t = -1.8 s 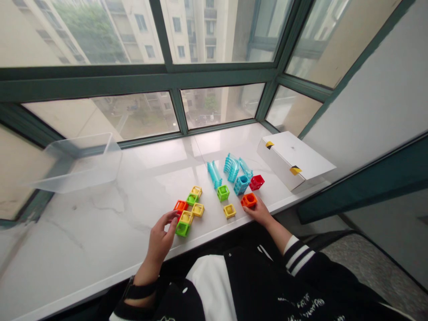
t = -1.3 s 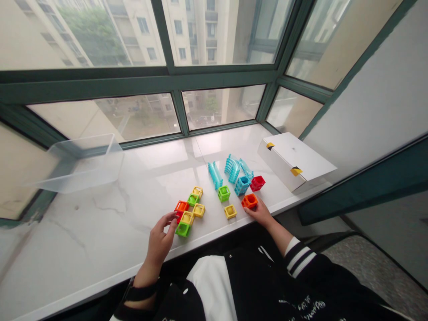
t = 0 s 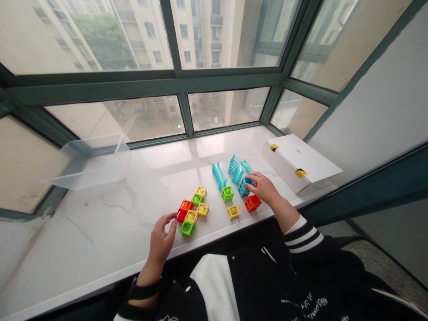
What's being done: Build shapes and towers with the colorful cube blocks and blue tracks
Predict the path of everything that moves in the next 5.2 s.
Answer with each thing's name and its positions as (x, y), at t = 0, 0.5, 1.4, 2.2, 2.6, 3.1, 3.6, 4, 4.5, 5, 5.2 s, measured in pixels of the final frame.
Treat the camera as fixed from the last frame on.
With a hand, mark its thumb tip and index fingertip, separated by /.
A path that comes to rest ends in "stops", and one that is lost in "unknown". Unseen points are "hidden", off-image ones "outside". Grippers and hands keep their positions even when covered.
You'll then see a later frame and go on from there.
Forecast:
yellow cube block: (201, 192) (201, 192) (201, 192) (204, 199) (202, 200) (206, 212) (206, 214) (206, 210) (202, 213) (211, 207) (223, 207)
yellow cube block: (203, 210) (203, 210) (202, 212) (199, 218) (201, 221) (199, 222) stops
green cube block: (187, 228) (187, 228) (185, 228) hidden hidden hidden hidden hidden (174, 236) stops
red cube block: (182, 215) (182, 215) (180, 215) hidden hidden hidden hidden (172, 219) stops
joined multicolor cube blocks: (191, 208) (191, 208) (191, 209) (192, 212) (191, 209) (191, 214) (188, 216) (183, 217) stops
left hand: (176, 220)/(177, 215) (182, 222)/(178, 213) (189, 233)/(183, 221) (196, 229)/(195, 209) (190, 223)/(197, 209) (192, 225)/(192, 217) (195, 221)/(189, 215) (195, 220)/(192, 210) (207, 218)/(201, 204) (215, 214)/(207, 205) (227, 215)/(221, 203)
right hand: (246, 184)/(243, 178) (251, 178)/(246, 173) (202, 227)/(193, 217) (201, 224)/(196, 216) (205, 226)/(197, 212) (211, 211)/(208, 202) (209, 214)/(208, 205) (210, 215)/(209, 202) (206, 220)/(203, 204) (214, 215)/(212, 200) (228, 212)/(225, 199)

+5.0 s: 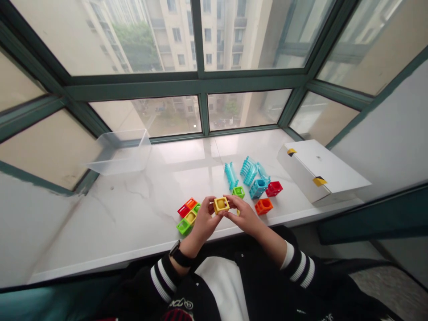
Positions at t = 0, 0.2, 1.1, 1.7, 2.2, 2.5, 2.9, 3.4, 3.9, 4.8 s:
yellow cube block: (221, 204) (233, 205) (245, 209) stops
left hand: (225, 211)/(218, 201) (236, 214)/(231, 201) (240, 217)/(243, 205) (239, 218)/(244, 208) (239, 220)/(239, 202) (209, 216)/(209, 202) (172, 219)/(167, 209) (188, 225)/(188, 214) (194, 223)/(198, 212) (196, 221)/(203, 213)
right hand: (224, 212)/(223, 197) (237, 211)/(235, 197) (251, 216)/(245, 201) (249, 216)/(244, 203) (268, 208)/(266, 197) (258, 210)/(270, 194) (258, 210)/(266, 197) (268, 203)/(272, 192) (209, 225)/(204, 217) (215, 222)/(215, 218)

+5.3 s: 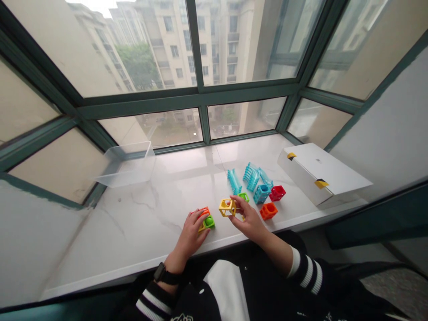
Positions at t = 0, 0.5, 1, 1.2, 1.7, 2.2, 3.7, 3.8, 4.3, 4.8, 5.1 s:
yellow cube block: (227, 208) (220, 216) (218, 218) (221, 218) (221, 217) (220, 216) hidden hidden hidden hidden hidden
left hand: (207, 227)/(209, 214) (215, 223)/(214, 209) (217, 226)/(214, 214) (220, 227)/(216, 215) (220, 228)/(215, 213) (193, 235)/(191, 219) (192, 234)/(193, 222) (192, 234)/(193, 223) (192, 234)/(193, 224) (180, 225)/(182, 222) (183, 221)/(186, 222)
right hand: (230, 216)/(230, 197) (222, 225)/(220, 206) (223, 224)/(219, 208) (224, 224)/(219, 209) (225, 224)/(220, 208) (227, 218)/(217, 209) (210, 233)/(201, 221) stops

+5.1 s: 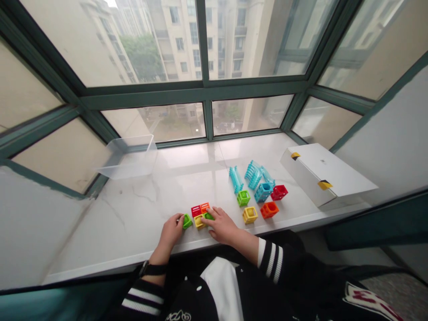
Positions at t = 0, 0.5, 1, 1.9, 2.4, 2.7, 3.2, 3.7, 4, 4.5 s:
green cube block: (187, 221) (187, 213) (187, 214) (188, 217) (187, 218) (175, 214) (198, 212) (234, 202) (256, 188) (252, 188)
left hand: (183, 216)/(186, 218) (199, 225)/(199, 217) (200, 225)/(202, 226) (187, 221)/(189, 211) (187, 223)/(189, 212) (173, 217)/(169, 209) (196, 215)/(192, 204) (236, 209)/(231, 193) (243, 201)/(239, 186) (243, 205)/(240, 191)
right hand: (209, 233)/(201, 220) (210, 231)/(202, 217) (212, 221)/(206, 219) (211, 226)/(203, 215) (207, 230)/(201, 216) (208, 229)/(201, 216) (206, 220)/(203, 199) (235, 208)/(231, 190) (257, 194)/(254, 182) (255, 193)/(251, 184)

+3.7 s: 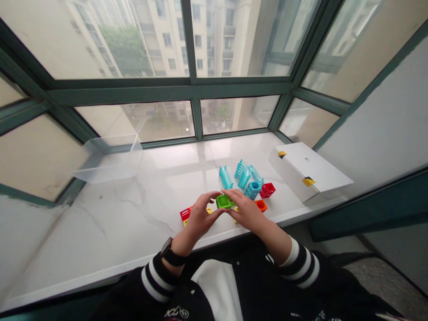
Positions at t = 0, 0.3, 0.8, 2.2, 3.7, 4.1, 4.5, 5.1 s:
green cube block: (223, 202) (245, 187) (242, 188) (235, 191) stops
left hand: (225, 209)/(220, 194) (232, 201)/(229, 186) (233, 204)/(230, 191) (232, 203)/(231, 193) (195, 199)/(195, 195) (175, 216)/(174, 212) (187, 219)/(186, 210) (186, 221)/(186, 213)
right hand: (224, 208)/(220, 191) (246, 194)/(243, 181) (244, 192)/(241, 183) (237, 194)/(234, 187) (237, 194)/(234, 187) (238, 193)/(234, 186) (236, 194)/(232, 184) (206, 227)/(200, 217)

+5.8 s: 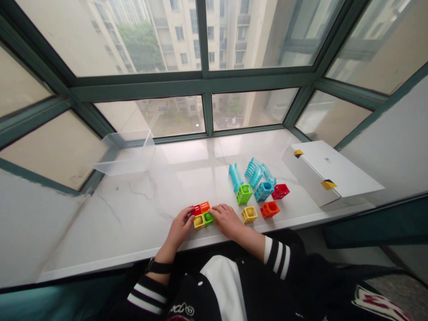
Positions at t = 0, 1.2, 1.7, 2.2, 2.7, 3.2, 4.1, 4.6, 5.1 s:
red cube block: (196, 210) (194, 211) (186, 209) (191, 207) (207, 211) (218, 204) (299, 187) (285, 186) (283, 187)
left hand: (193, 215)/(196, 210) (194, 216)/(193, 211) (189, 213)/(183, 208) (190, 211)/(187, 206) (207, 219)/(200, 206) (215, 216)/(210, 203) (204, 216)/(203, 207) stops
right hand: (215, 219)/(208, 211) (215, 218)/(208, 211) (216, 218)/(208, 211) (208, 223)/(206, 203) (211, 217)/(208, 202) (213, 217)/(216, 191) (293, 191)/(301, 179) (279, 189)/(285, 179) (277, 191)/(281, 183)

